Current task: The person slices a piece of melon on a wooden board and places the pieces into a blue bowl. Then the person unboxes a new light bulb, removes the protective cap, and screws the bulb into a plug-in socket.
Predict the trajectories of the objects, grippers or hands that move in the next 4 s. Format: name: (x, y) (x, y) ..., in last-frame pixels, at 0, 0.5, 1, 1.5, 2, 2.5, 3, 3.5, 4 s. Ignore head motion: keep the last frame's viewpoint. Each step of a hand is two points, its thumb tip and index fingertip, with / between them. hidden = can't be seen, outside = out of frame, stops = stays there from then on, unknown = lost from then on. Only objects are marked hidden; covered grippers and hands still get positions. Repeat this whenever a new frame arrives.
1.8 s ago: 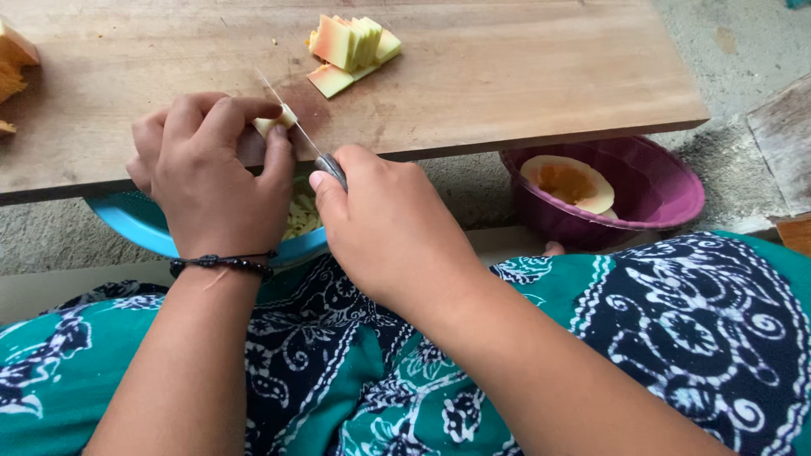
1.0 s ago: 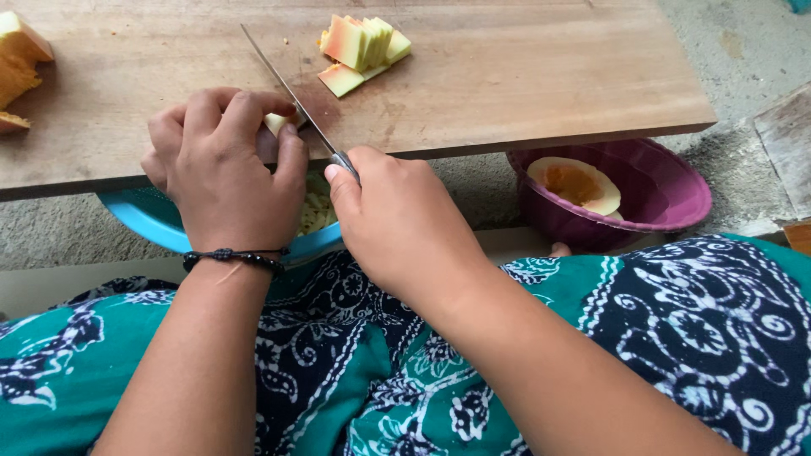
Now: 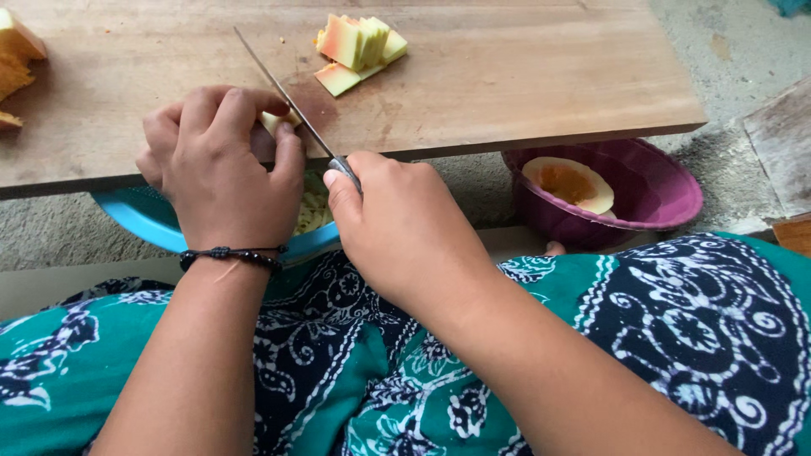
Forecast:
kitchen knife with dark handle: (312, 130) (307, 125) (307, 131) (298, 120) (306, 133) (297, 126) (305, 127) (303, 139) (297, 125)
left hand: (280, 135)/(282, 120) (278, 134)/(277, 118) (276, 135)/(275, 119) (268, 135)/(274, 117) (267, 134)/(272, 122) (266, 133)/(272, 122) (260, 133)/(273, 125) stops
right hand: (329, 170)/(348, 194) (319, 161)/(338, 186) (325, 170)/(346, 195) (310, 155)/(331, 182) (324, 170)/(345, 197) (311, 166)/(334, 185) (320, 168)/(339, 190) (319, 182)/(341, 201) (312, 165)/(332, 184)

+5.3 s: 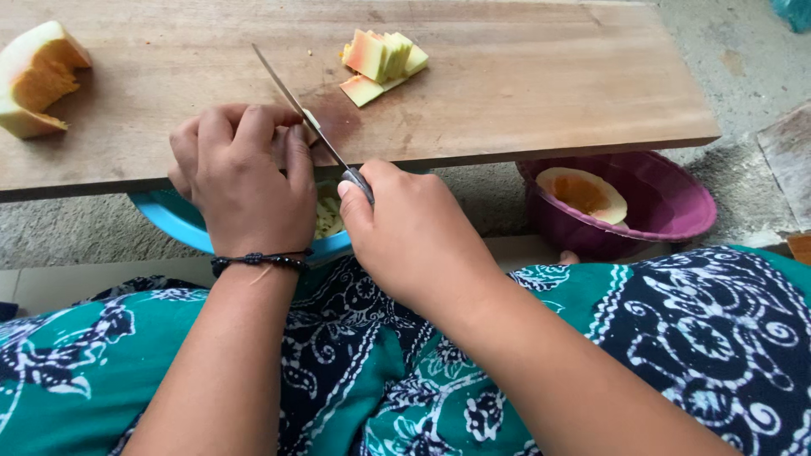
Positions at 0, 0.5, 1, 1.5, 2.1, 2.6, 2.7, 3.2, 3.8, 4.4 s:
left hand: (293, 138)/(294, 129) (295, 140)/(293, 134) (291, 140)/(289, 134) (292, 141)/(289, 136) (292, 145)/(288, 125) (301, 130)/(288, 131) (279, 128)/(286, 128) (275, 134)/(276, 131) stops
right hand: (344, 186)/(363, 200) (337, 184)/(360, 199) (337, 177)/(358, 197) (337, 190)/(361, 206) (347, 177)/(368, 198) (350, 177)/(373, 196) (350, 178)/(373, 195) (346, 175)/(367, 192) (339, 173)/(361, 194) (331, 177)/(353, 196)

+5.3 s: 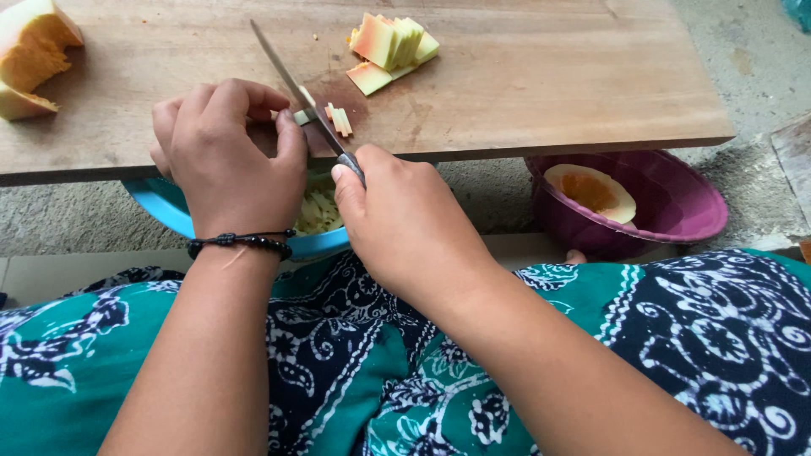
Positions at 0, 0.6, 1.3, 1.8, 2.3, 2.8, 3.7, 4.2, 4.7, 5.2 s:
kitchen knife with dark handle: (319, 123) (314, 128) (314, 128) (361, 130) (322, 194) (316, 188) (448, 72) (453, 70) (448, 77) (360, 127)
flat melon slice with orange edge: (370, 77) (370, 77) (370, 77) (370, 77) (370, 77) (370, 77) (370, 77) (391, 87) (386, 111) (315, 127)
left hand: (277, 126)/(279, 121) (281, 131)/(263, 104) (282, 124)/(277, 116) (288, 148)/(311, 150) (228, 147)/(218, 125) (286, 161)/(191, 98) (375, 125)/(348, 81) (394, 108)/(374, 96) (401, 126)/(370, 111) (316, 141)/(299, 117)
right hand: (334, 168)/(357, 187) (333, 176)/(353, 193) (334, 171)/(353, 187) (382, 173)/(400, 181) (356, 231)/(366, 214) (360, 232)/(356, 198) (457, 116)/(453, 149) (459, 109)/(458, 141) (457, 114)/(451, 142) (382, 170)/(392, 179)

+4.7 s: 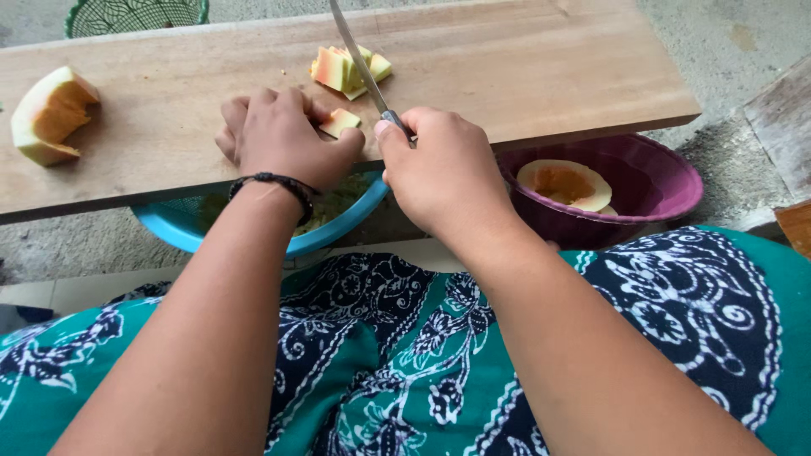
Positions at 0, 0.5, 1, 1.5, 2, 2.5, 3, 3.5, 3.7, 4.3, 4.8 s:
kitchen knife with dark handle: (371, 86) (290, 144) (282, 157) (281, 159) (280, 156) (275, 158) (271, 150) (269, 156) (265, 151) (268, 159) (263, 151)
flat melon slice with orange edge: (340, 123) (268, 147) (267, 149) (266, 152) (267, 151) (263, 153) stops
left hand: (352, 136)/(323, 125) (269, 160)/(252, 139) (257, 161)/(259, 145) (257, 162)/(264, 145) (260, 162)/(263, 144) (260, 163)/(262, 145) (256, 165)/(259, 148) stops
right hand: (383, 121)/(390, 147) (313, 182)/(333, 189) (305, 193)/(327, 208) (305, 194)/(330, 215) (302, 194)/(326, 210) (296, 199)/(320, 214) (296, 189)/(319, 204) (291, 195)/(317, 212) (284, 188)/(307, 202) (289, 198)/(313, 215) (282, 186)/(305, 200)

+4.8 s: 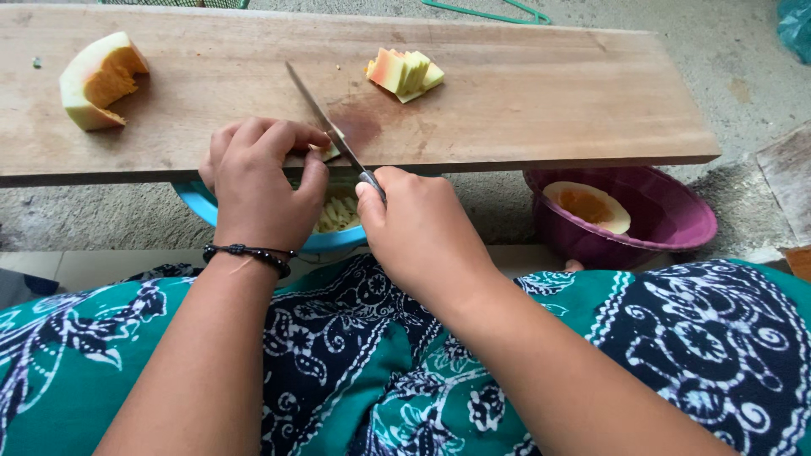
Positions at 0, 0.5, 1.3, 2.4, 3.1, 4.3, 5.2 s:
kitchen knife with dark handle: (342, 146) (345, 157) (341, 159) (336, 160) (350, 151) (335, 162) (335, 157)
left hand: (316, 157)/(321, 144) (315, 158)/(318, 146) (313, 159)/(313, 147) stops
right hand: (358, 182)/(371, 198) (363, 198)/(378, 217) (360, 200)/(376, 218) (353, 202)/(372, 219) (369, 189)/(383, 211) (355, 202)/(373, 222) (353, 192)/(372, 213)

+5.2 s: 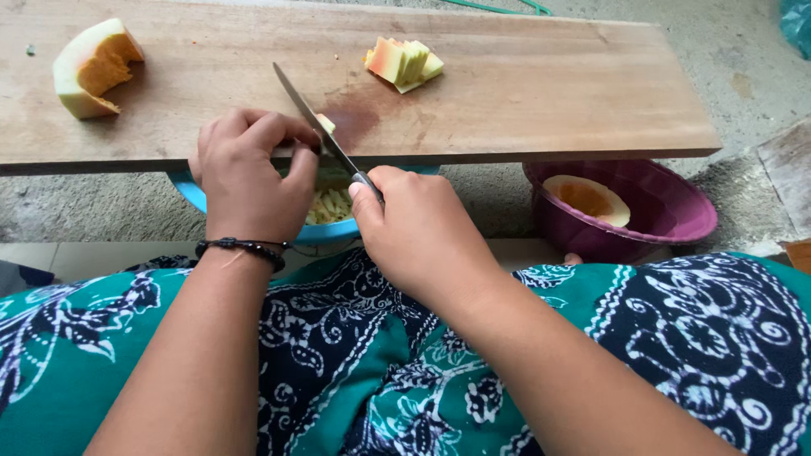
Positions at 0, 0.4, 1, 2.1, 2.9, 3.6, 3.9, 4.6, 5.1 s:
kitchen knife with dark handle: (333, 146) (334, 178) (346, 191) (322, 165) (326, 189) (323, 186) (319, 166) (454, 86) (462, 90)
left hand: (302, 148)/(310, 142) (268, 151)/(282, 148) (298, 167)/(310, 171) (304, 159)/(204, 60) (316, 155)/(218, 80) (299, 147)/(202, 78) (269, 127)/(194, 76) (395, 101)/(382, 44) (412, 91)/(390, 40)
right hand: (352, 181)/(370, 204) (358, 213)/(369, 217) (367, 219)/(371, 201) (366, 211)/(368, 176) (361, 224)/(355, 188) (359, 227)/(354, 190) (363, 209)/(370, 197) (466, 120)/(470, 160) (472, 125)/(474, 169)

